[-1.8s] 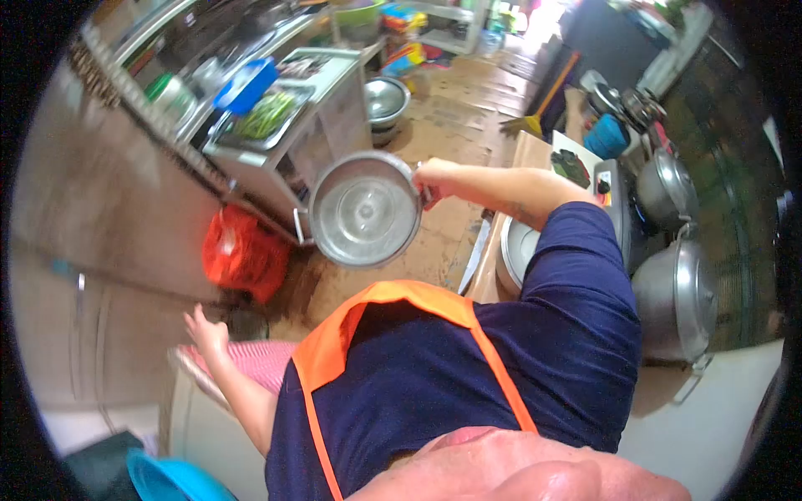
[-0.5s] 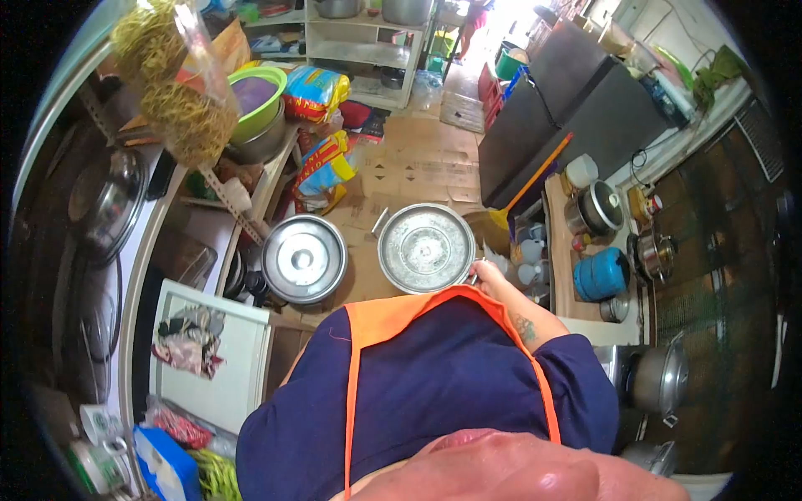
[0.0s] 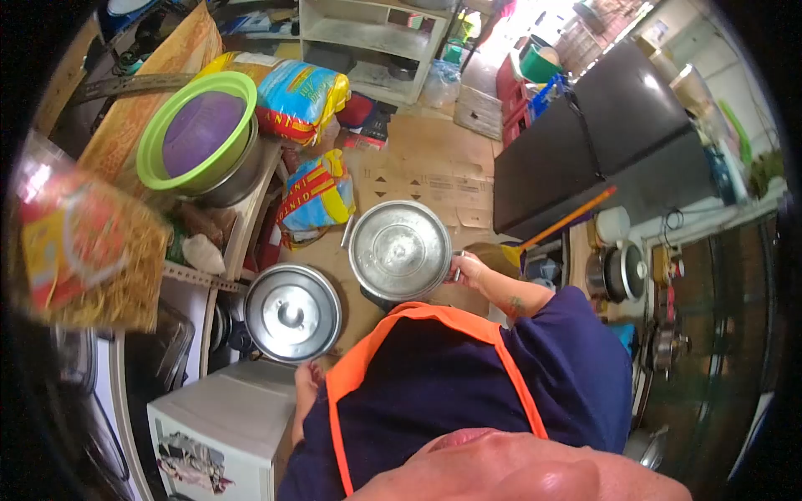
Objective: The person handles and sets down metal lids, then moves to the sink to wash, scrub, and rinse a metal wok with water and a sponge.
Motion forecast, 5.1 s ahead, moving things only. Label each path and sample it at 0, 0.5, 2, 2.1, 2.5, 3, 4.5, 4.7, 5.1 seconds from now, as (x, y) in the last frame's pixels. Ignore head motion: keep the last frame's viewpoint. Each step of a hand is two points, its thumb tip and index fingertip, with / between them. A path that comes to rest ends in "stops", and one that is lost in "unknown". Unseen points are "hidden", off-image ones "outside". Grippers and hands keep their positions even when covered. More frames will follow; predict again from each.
small aluminum pot with lid and side handles: (400, 250) (367, 233) (293, 324) stops
large shiny steel pot with lid: (292, 313) (293, 314) (364, 379) (363, 379) (345, 366) (324, 335) (309, 243) (303, 224) (302, 234)
blue, red and yellow rice sack: (316, 197) (316, 197) (316, 197) (316, 197) (316, 197) (316, 197) (306, 199) (313, 181) (342, 158)
left hand: (307, 355)/(315, 358) (312, 342)/(327, 338) (421, 410)/(415, 413) (421, 409)/(414, 412) (403, 401)/(397, 404) (369, 382)/(366, 383) (354, 310)/(358, 314) (348, 288)/(351, 293) (354, 295)/(358, 296)
right hand: (455, 259)/(449, 252) (415, 234)/(412, 229) (324, 311)/(320, 310) (320, 314)/(319, 312) (324, 317)/(326, 319) (347, 206)/(355, 212) (316, 168)/(315, 177) (311, 163)/(313, 167) (346, 136)/(337, 135)

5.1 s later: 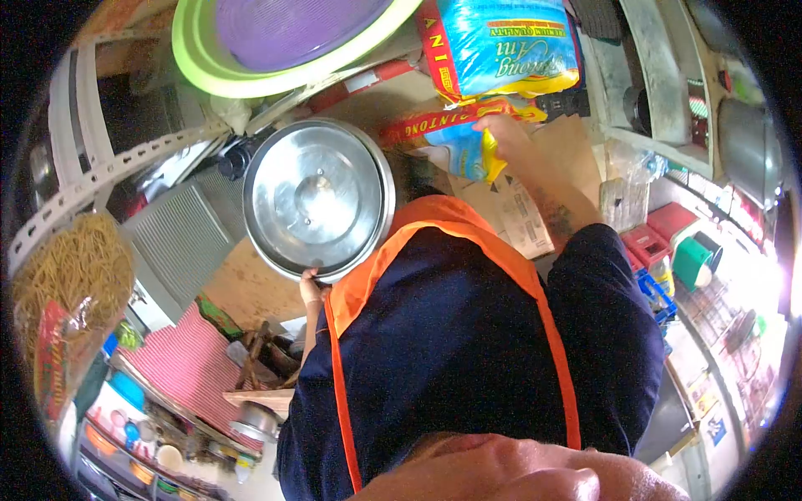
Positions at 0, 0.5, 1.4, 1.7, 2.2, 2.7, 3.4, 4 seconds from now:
large shiny steel pot with lid: (316, 199) (335, 191) (351, 124) (357, 129) (345, 142) hidden hidden hidden
blue, red and yellow rice sack: (457, 139) (503, 127) (470, 115) (470, 115) (470, 115) hidden hidden hidden
left hand: (315, 267)/(318, 268) (330, 256)/(331, 255) (350, 160)/(349, 160) (356, 170)/(356, 171) (321, 270)/(317, 262) (346, 343)/(342, 336) (266, 367)/(268, 363) (231, 424)/(230, 421)
right hand: (480, 140)/(475, 128) (512, 122)/(509, 113) (481, 204)/(487, 183) (476, 216)/(482, 198) (443, 193)/(440, 178) (272, 253)/(264, 242) (207, 352)/(206, 348) (186, 391)/(187, 390)

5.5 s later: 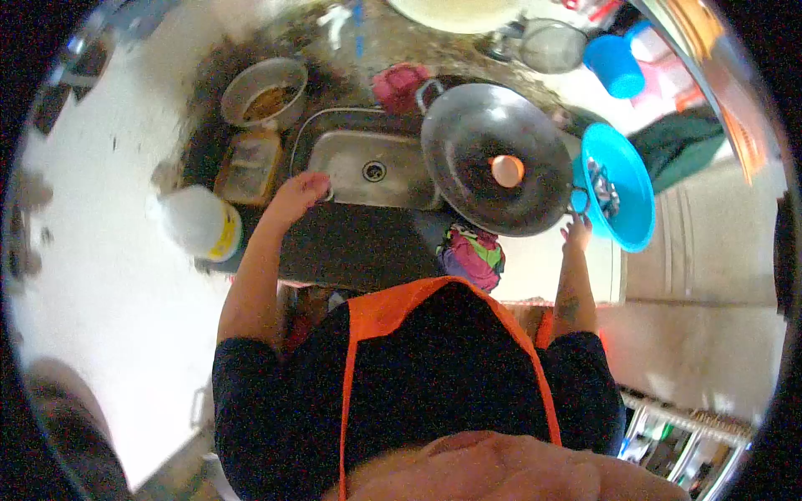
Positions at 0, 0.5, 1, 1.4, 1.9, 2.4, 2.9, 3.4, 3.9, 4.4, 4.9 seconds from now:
dark two-handled metal wok: (496, 159) (516, 160) (449, 118) (393, 114) (390, 129) (392, 138) stops
small orange plastic cup: (506, 170) (506, 170) (506, 170) (506, 170) (506, 170) (432, 127) (363, 95) (383, 105) hidden hidden hidden
gray soapy scrubbing pad: hidden hidden hidden hidden (246, 179) (246, 179) (246, 179) (246, 179) (241, 181) (271, 141) (310, 121)
white plastic faucet handle: (333, 16) (333, 16) (333, 16) (333, 16) (333, 15) (332, 14) (359, 14) (330, 15) (338, 15) stops
left hand: (326, 188)/(327, 181) (435, 93)/(431, 97) (332, 84)/(331, 95) (289, 108)/(297, 114) (332, 140)/(307, 141) (375, 171)/(375, 161) (352, 67)/(363, 69) (362, 78)/(367, 77) (317, 170)/(327, 166) (287, 147)/(301, 136) (302, 130)/(315, 124)
right hand: (573, 213)/(581, 213) (578, 210)/(574, 212) (537, 156)/(540, 157) (477, 144)/(482, 143) (476, 156)/(488, 154) (319, 23)/(316, 7) (339, 56)/(339, 56) (302, 44)/(315, 19) (244, 188)/(234, 183) (258, 146)/(261, 139) (296, 129)/(301, 122)

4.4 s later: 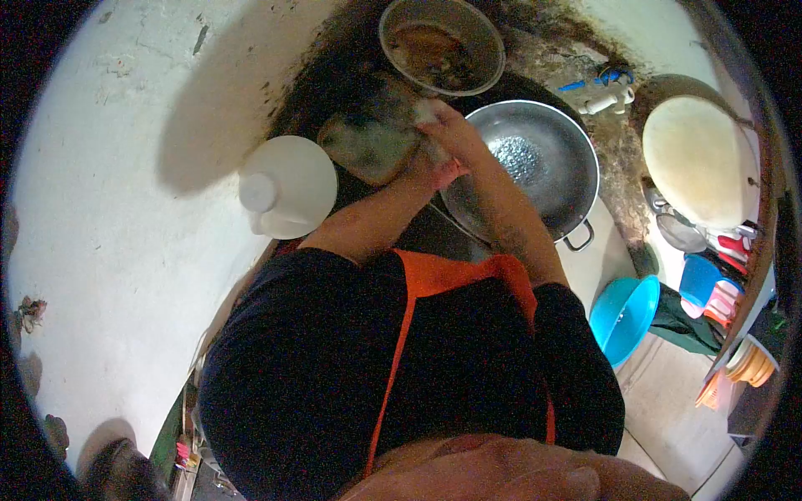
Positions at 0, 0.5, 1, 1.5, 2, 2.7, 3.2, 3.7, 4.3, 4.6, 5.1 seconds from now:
small orange plastic cup: hidden hidden hidden (506, 141) (550, 165) (554, 234) (574, 280) (588, 318) (586, 294) (614, 281) (577, 202)
dark scouring sponge: hidden hidden hidden (502, 133) (523, 165) (546, 226) hidden hidden hidden hidden hidden
gray soapy scrubbing pad: (424, 113) (480, 125) (363, 138) stops
left hand: (438, 133)/(458, 131) (468, 131)/(484, 133) (452, 145)/(461, 147) (490, 142)/(506, 137) (528, 159)/(540, 165) (542, 172)/(548, 186) (566, 198)/(567, 204) (596, 271)/(585, 263) (597, 245)/(593, 245) (595, 226)/(598, 227) (550, 157)/(559, 162)
right hand: (417, 124)/(419, 110) (474, 142)/(481, 133) (369, 101)/(367, 92) (482, 147)/(499, 133) (541, 152)/(534, 148) (562, 186)/(550, 183) (574, 231)/(578, 230) (605, 269)/(598, 256) (602, 266)/(597, 253) (594, 220)/(591, 213) (551, 173)/(552, 167)

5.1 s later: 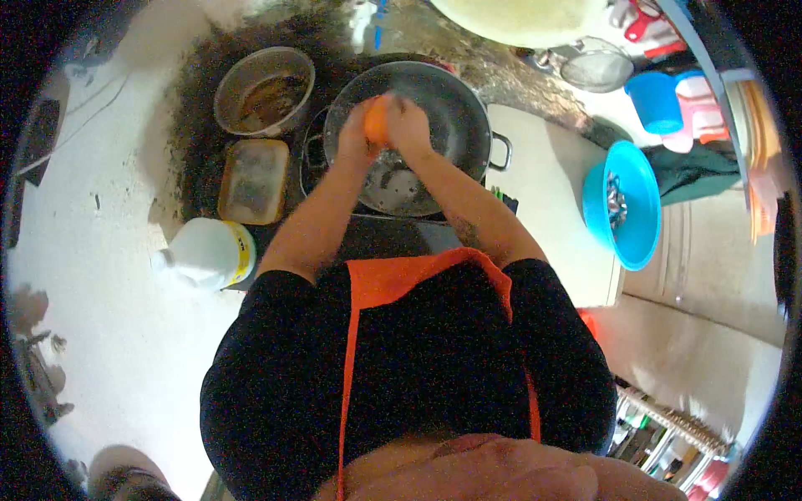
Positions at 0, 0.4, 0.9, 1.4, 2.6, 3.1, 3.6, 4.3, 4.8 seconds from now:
small orange plastic cup: (378, 120) (373, 122) (368, 125) (373, 127) (362, 104) (361, 124) (360, 93) (361, 91) (378, 106)
dark scouring sponge: hidden (377, 134) (374, 130) (393, 114) (382, 130) (387, 71) (394, 3) (362, 63) (301, 91)
white plastic faucet handle: (362, 15) (362, 15) (362, 15) (362, 15) (362, 15) (362, 15) (378, 7) (389, 10) (389, 10)
left hand: (368, 105)/(384, 103) (374, 106)/(387, 114) (375, 98)/(388, 102) (378, 111)/(391, 120) (370, 104)/(365, 89) (341, 108)/(366, 106) (358, 83)/(365, 82) (362, 84)/(368, 82) (377, 82)/(384, 85)
right hand: (373, 118)/(380, 112) (367, 151)/(367, 132) (358, 142)/(366, 122) (366, 127)/(371, 117) (366, 112)/(375, 111) (360, 98)/(372, 103) (369, 5)/outside (351, 79)/(354, 68) (348, 57)/(364, 63)

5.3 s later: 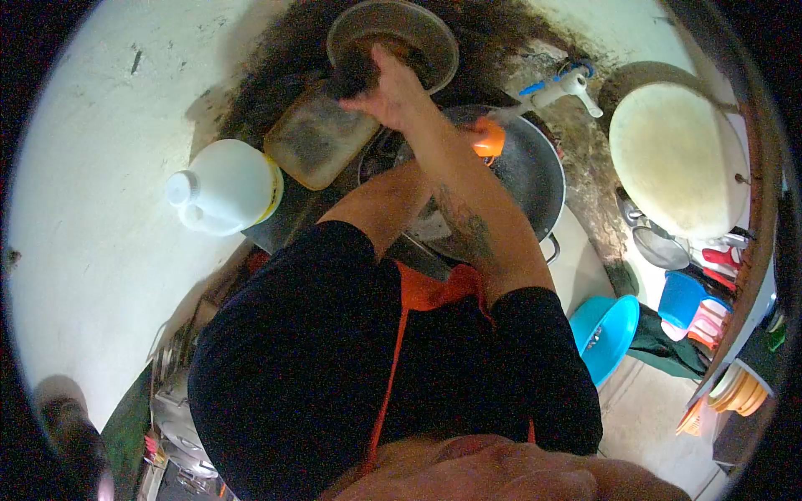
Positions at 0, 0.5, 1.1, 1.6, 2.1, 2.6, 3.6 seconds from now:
small orange plastic cup: (486, 138) (474, 130) (475, 131) (476, 133) (481, 149) (486, 144) (485, 159)
left hand: (471, 131)/(481, 134) (461, 106)/(472, 117) (493, 102)/(500, 105) (502, 117)/(505, 135) (499, 109)/(503, 119) (497, 134)/(492, 138) (460, 110)/(467, 119)
right hand: (376, 51)/(363, 52) (543, 96)/(534, 101) (484, 106)/(495, 106) (472, 164)/(478, 145) (530, 98)/(517, 94) (518, 99)/(512, 98) (492, 222)/(521, 158)

